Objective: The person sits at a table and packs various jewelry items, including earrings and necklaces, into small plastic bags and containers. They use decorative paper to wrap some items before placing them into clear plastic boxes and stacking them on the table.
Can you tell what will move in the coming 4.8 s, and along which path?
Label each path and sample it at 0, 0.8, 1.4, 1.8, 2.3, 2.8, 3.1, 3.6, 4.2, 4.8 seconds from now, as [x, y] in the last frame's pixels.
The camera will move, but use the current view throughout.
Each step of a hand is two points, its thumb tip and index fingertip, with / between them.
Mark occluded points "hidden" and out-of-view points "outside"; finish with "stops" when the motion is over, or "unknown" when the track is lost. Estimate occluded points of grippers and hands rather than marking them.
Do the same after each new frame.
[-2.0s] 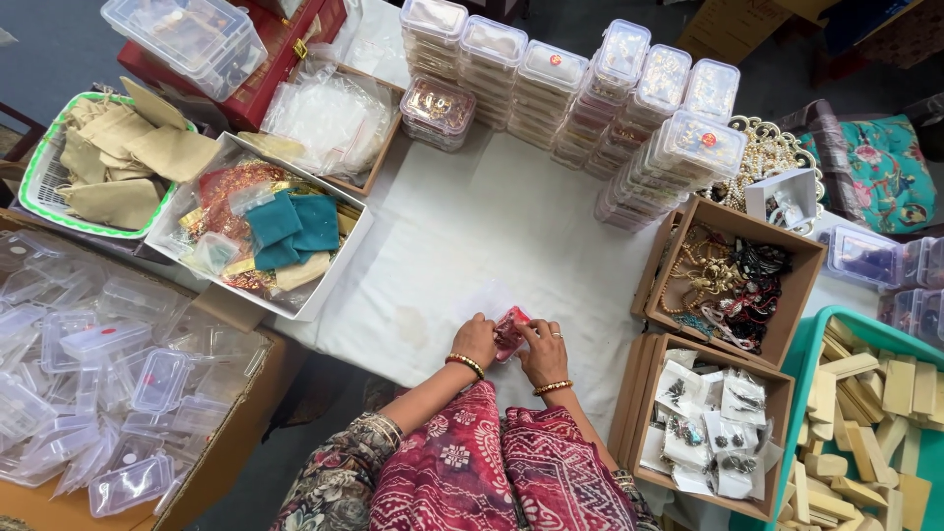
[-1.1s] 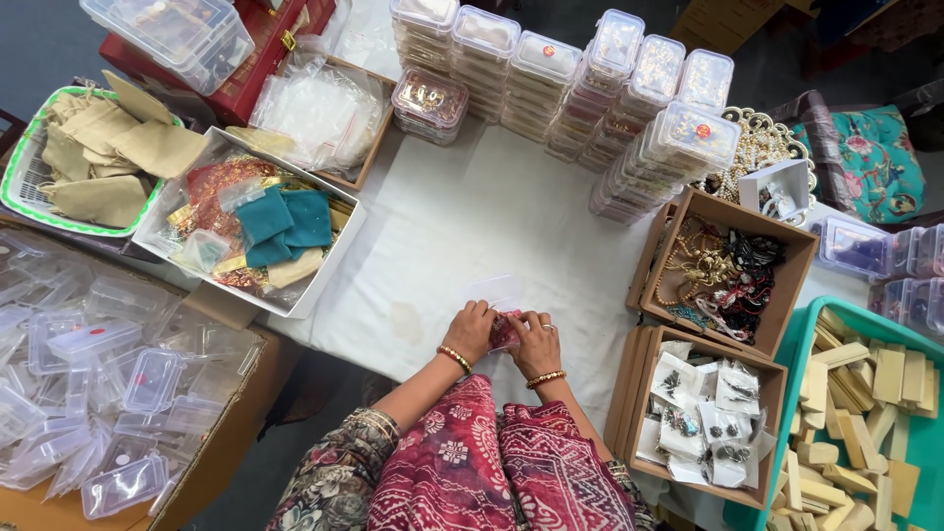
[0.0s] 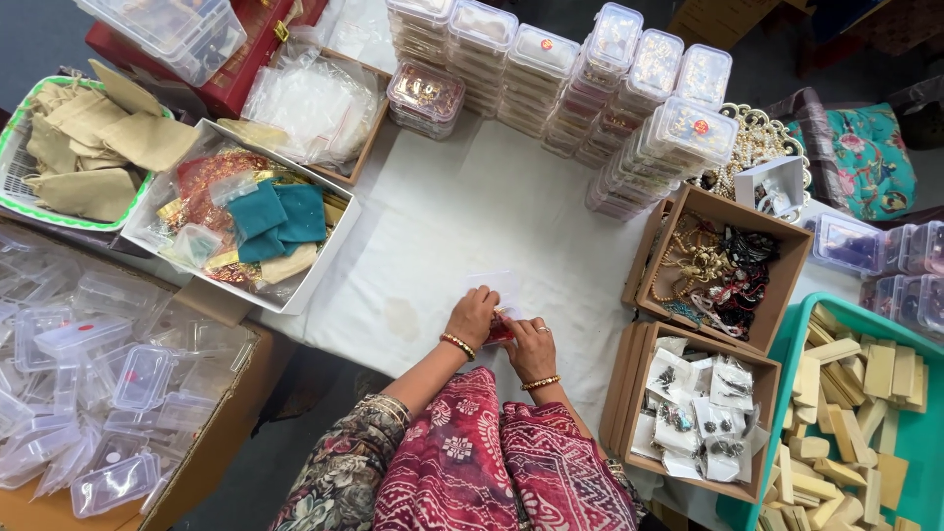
left hand: [490, 309]/[496, 300] [474, 337]/[486, 320] [478, 335]/[495, 310] [478, 333]/[489, 305] [490, 340]/[503, 309] [480, 347]/[504, 324] [489, 348]/[506, 323] [485, 364]/[504, 337] [483, 300]/[497, 283] [477, 348]/[494, 331]
right hand: [503, 343]/[505, 316] [503, 342]/[505, 321] [502, 343]/[504, 317] [504, 335]/[505, 326] [498, 344]/[502, 320] [503, 339]/[504, 323] [504, 341]/[506, 330] [506, 354]/[509, 349] [492, 349]/[496, 319] [529, 349]/[523, 343]

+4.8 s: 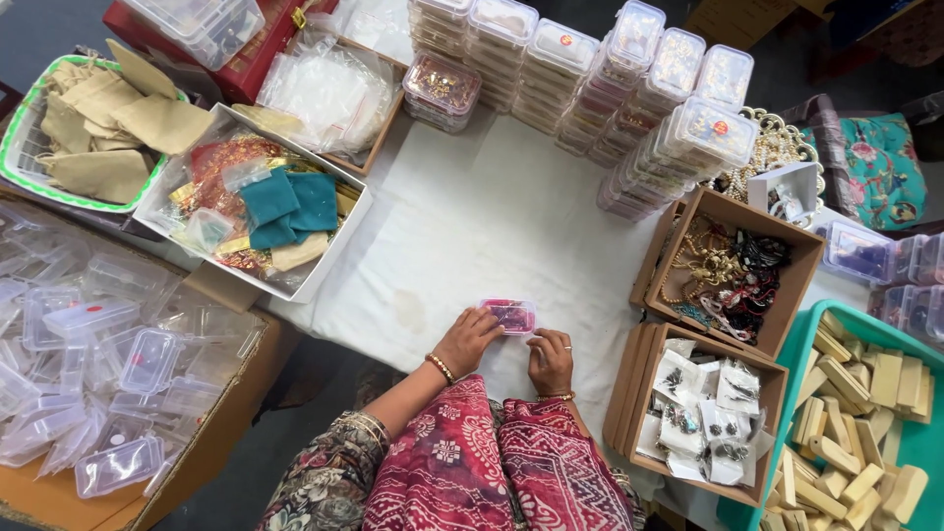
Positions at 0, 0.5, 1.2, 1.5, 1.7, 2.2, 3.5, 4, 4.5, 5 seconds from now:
small clear plastic box with hinged lid: [507, 317] [511, 317] [510, 318] [510, 317] [510, 315] [507, 313] [500, 318] [512, 237] [572, 168] [575, 171]
red jewelry display pad: [507, 317] [511, 317] [510, 318] [510, 317] [510, 315] [507, 313] [500, 319] [511, 238] [571, 170] [574, 173]
left hand: [485, 344]/[502, 327] [489, 330]/[501, 322] [490, 337]/[501, 312] [492, 339]/[515, 311] [492, 341]/[514, 311] [485, 336]/[508, 311] [487, 334]/[512, 314] [503, 265]/[497, 217] [546, 185]/[567, 147] [543, 186]/[559, 151]
right hand: [536, 346]/[530, 340] [520, 342]/[524, 308] [521, 344]/[529, 305] [519, 346]/[541, 297] [524, 338]/[549, 299] [517, 330]/[528, 307] [509, 339]/[520, 303] [539, 326]/[558, 303] stops

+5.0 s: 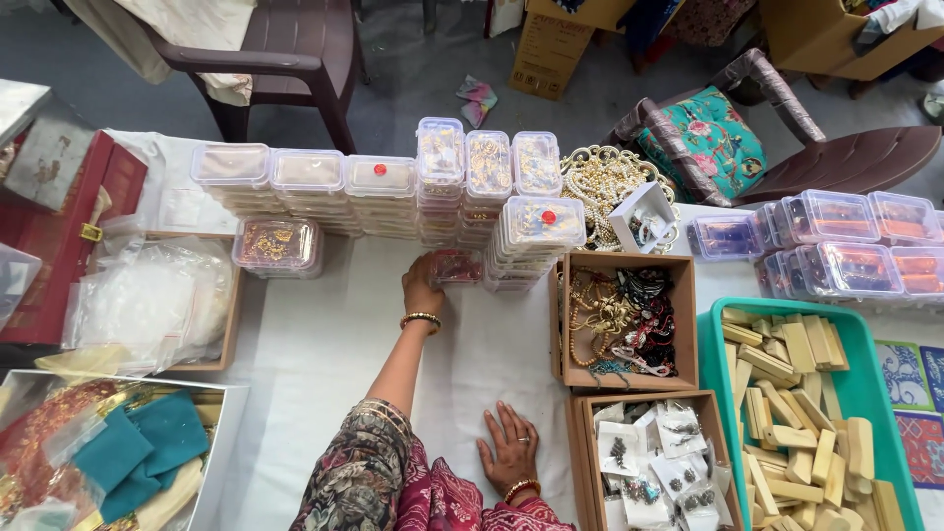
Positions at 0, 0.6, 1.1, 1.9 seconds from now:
left hand: [432, 293]/[434, 254] [475, 500]/[500, 484] [414, 492]/[425, 473] [422, 503]/[425, 477]
right hand: [481, 439]/[487, 410] [485, 436]/[491, 406] [585, 358]/[582, 347] [722, 313]/[717, 309]

